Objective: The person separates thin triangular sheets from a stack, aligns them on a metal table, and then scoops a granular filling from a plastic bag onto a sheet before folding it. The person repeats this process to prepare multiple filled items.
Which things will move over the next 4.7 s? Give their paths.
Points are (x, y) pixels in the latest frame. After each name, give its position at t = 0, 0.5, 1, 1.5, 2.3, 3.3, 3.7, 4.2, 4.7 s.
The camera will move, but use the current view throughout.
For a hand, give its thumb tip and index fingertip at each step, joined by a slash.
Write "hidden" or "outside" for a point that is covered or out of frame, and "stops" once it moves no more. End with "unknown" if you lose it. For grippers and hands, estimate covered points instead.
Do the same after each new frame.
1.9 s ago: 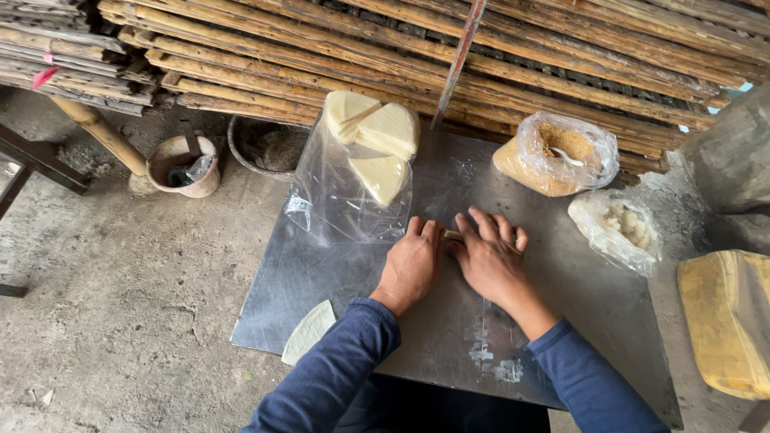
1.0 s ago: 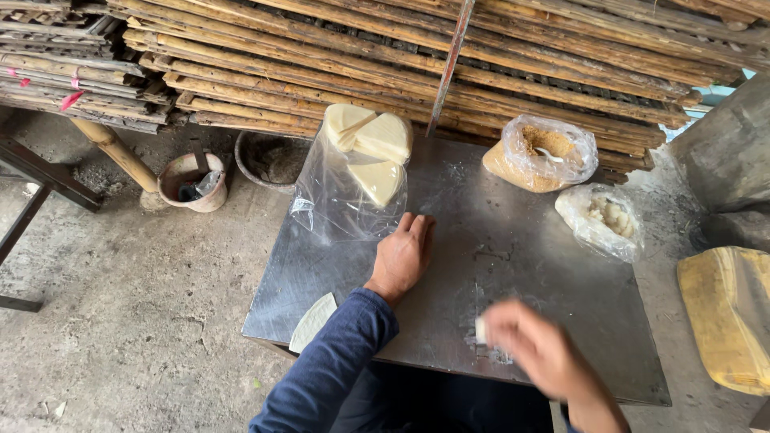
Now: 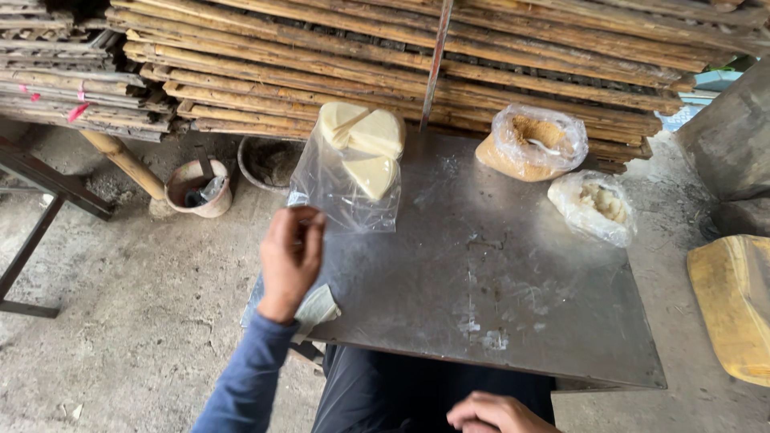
stack of triangular wrapper sheets: (371, 176) (371, 176) (371, 176) (371, 176) (361, 163) stops
left hand: (321, 213)/(315, 214) (335, 208)/(337, 203) (352, 185)/(352, 172) (370, 195)/(359, 181) (357, 187)/(367, 172) (354, 191)/(365, 174) (357, 194)/(360, 187) (354, 183)/(352, 175) (362, 192)/(376, 176)
right hand: (467, 424)/(455, 414) (464, 186)/(462, 187) (453, 206)/(454, 202) (446, 213)/(447, 208) stops

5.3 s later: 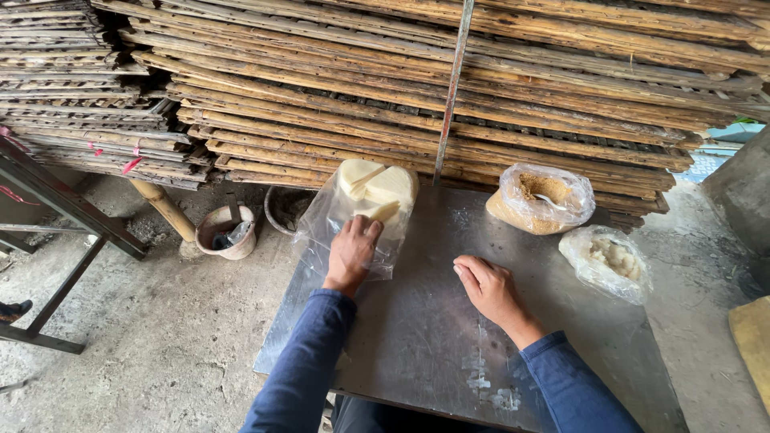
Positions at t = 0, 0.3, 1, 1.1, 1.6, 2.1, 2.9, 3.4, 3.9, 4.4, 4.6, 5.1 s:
stack of triangular wrapper sheets: (378, 215) (375, 241) (415, 309) (427, 302) (440, 250) (440, 249) (446, 247) (441, 267) (418, 254) stops
thin triangular wrapper sheet: hidden hidden hidden hidden hidden hidden hidden (465, 258) (470, 259) (471, 190) (448, 216) (443, 222)
left hand: (370, 240)/(378, 227) (367, 253)/(361, 231) (413, 291)/(413, 258) (412, 264)/(406, 244) (415, 231)/(452, 241) (420, 244)/(438, 244) (444, 260)/(446, 243) (436, 259)/(438, 253) (405, 250)/(407, 243) stops
right hand: (459, 266)/(459, 262) (455, 267)/(456, 262) (427, 311)/(420, 280) (434, 299)/(431, 283) (447, 265)/(446, 249) (445, 265)/(448, 250) (454, 265)/(456, 256) (477, 256)/(475, 255) (482, 254)/(479, 250) (476, 199)/(476, 192) (450, 224)/(444, 217) (444, 242)/(436, 232)

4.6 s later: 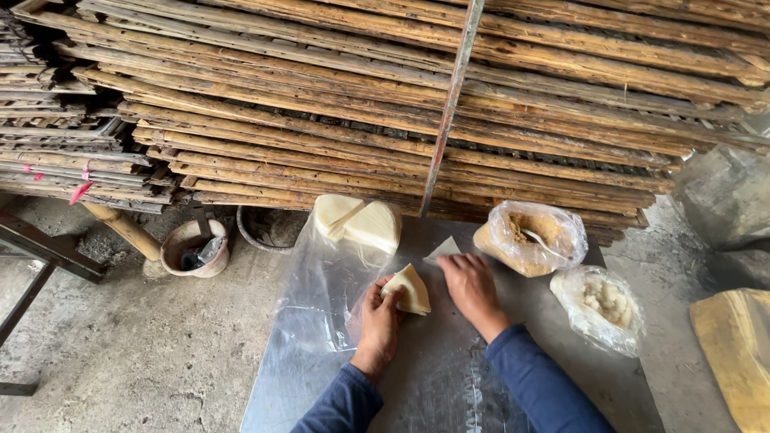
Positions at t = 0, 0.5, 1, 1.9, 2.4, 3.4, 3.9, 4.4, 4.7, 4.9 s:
thin triangular wrapper sheet: (444, 253) (439, 260) (436, 249) (425, 246) (424, 252) stops
left hand: (396, 287)/(398, 278) (397, 290)/(399, 281) (398, 290)/(399, 281) (400, 289)/(400, 280) (400, 290)/(401, 281) (396, 286)/(403, 276) (409, 288)/(411, 276) (414, 291)/(418, 280) (415, 291)/(422, 280) (417, 291)/(425, 282)
right hand: (447, 262)/(441, 255) (441, 283)/(432, 271) (443, 247)/(440, 243) (432, 266)/(422, 254) (430, 273)/(421, 261) (423, 294)/(422, 285) (426, 294)/(424, 290) (432, 287)/(427, 286) stops

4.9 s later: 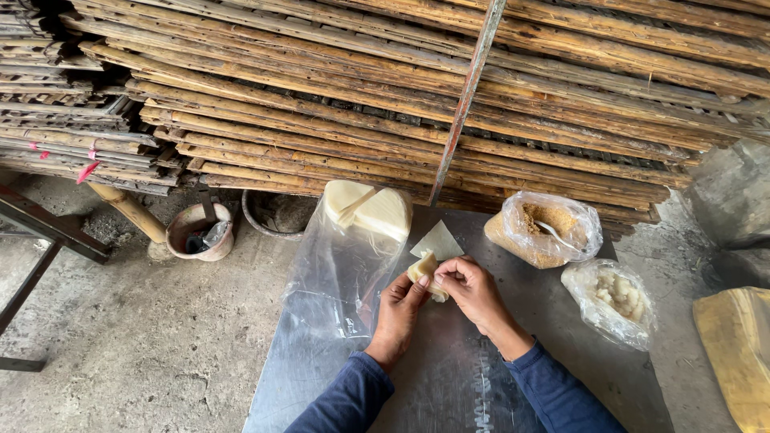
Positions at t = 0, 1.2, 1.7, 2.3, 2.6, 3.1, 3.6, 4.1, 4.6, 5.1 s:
stack of triangular wrapper sheets: (425, 272) (421, 281) (414, 284) (414, 286) (413, 286) (414, 287) (414, 288) (415, 280) (425, 282) (423, 292)
thin triangular wrapper sheet: hidden (444, 264) (470, 201) (460, 199) (442, 235) (434, 243) stops
left hand: (425, 279)/(432, 270) (410, 272)/(413, 268) (403, 273)/(407, 268) (405, 274)/(409, 269) (404, 274)/(406, 268) (404, 276)/(406, 268) (405, 275)/(408, 269) (412, 273)/(415, 269) (417, 276)/(423, 272) (406, 275)/(414, 273)
right hand: (436, 277)/(436, 276) (455, 259)/(452, 256) (478, 204)/(480, 199) (467, 203)/(466, 199) (444, 251)/(436, 241) (443, 266)/(432, 253) (441, 268)/(431, 255) (431, 282)/(431, 266) (438, 278)/(436, 274) (458, 258)/(452, 254)

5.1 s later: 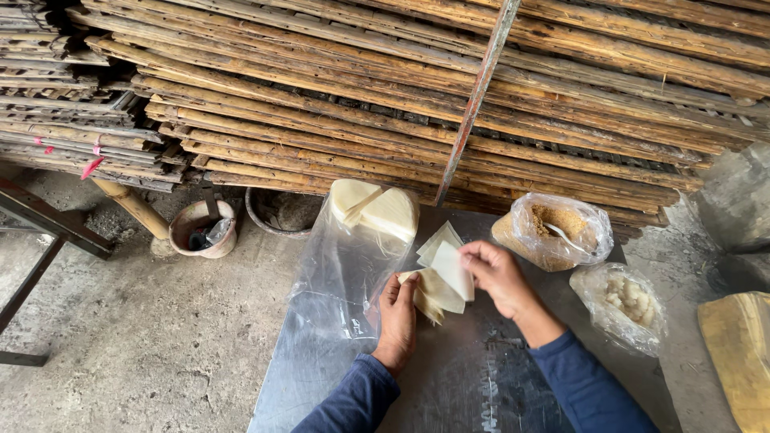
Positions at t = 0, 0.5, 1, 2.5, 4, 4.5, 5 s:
thin triangular wrapper sheet: (454, 268) (469, 224) (453, 206) (444, 254) (439, 250) stops
thin triangular wrapper sheet: hidden hidden hidden hidden (473, 266) (472, 265) (437, 260)
left hand: (412, 276)/(419, 275) (405, 281)/(414, 278) (408, 287)/(415, 292) (410, 285)/(418, 289) (414, 278)/(415, 278) stops
right hand: (464, 260)/(457, 256) (477, 206)/(472, 201) (464, 213)/(461, 201) (447, 280)/(435, 263) (479, 253)/(474, 252) (472, 249)/(469, 253) (447, 258)/(443, 251)

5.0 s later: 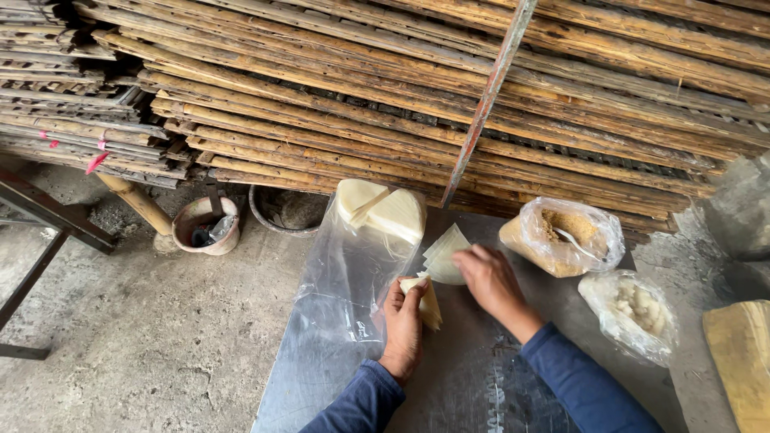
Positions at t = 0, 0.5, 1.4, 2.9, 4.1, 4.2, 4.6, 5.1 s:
stack of triangular wrapper sheets: (425, 300) (426, 301) (425, 301) (450, 303) (448, 301) (443, 294) (414, 286) (414, 288)
thin triangular wrapper sheet: hidden hidden hidden (462, 294) (475, 289) (484, 275) (496, 234) (448, 274)
left hand: (420, 283)/(423, 280) (422, 284)/(424, 283) (421, 285)/(423, 283) (452, 294)/(448, 285) (442, 287)/(440, 282) (428, 283)/(428, 281) (406, 274)/(405, 270) (408, 276)/(407, 271)
right hand: (458, 264)/(454, 257) (452, 285)/(446, 273) (444, 288)/(445, 278) (468, 300)/(464, 299) (486, 285)/(482, 282) (500, 272)/(497, 271) (497, 237)/(499, 234) (457, 287)/(450, 276)

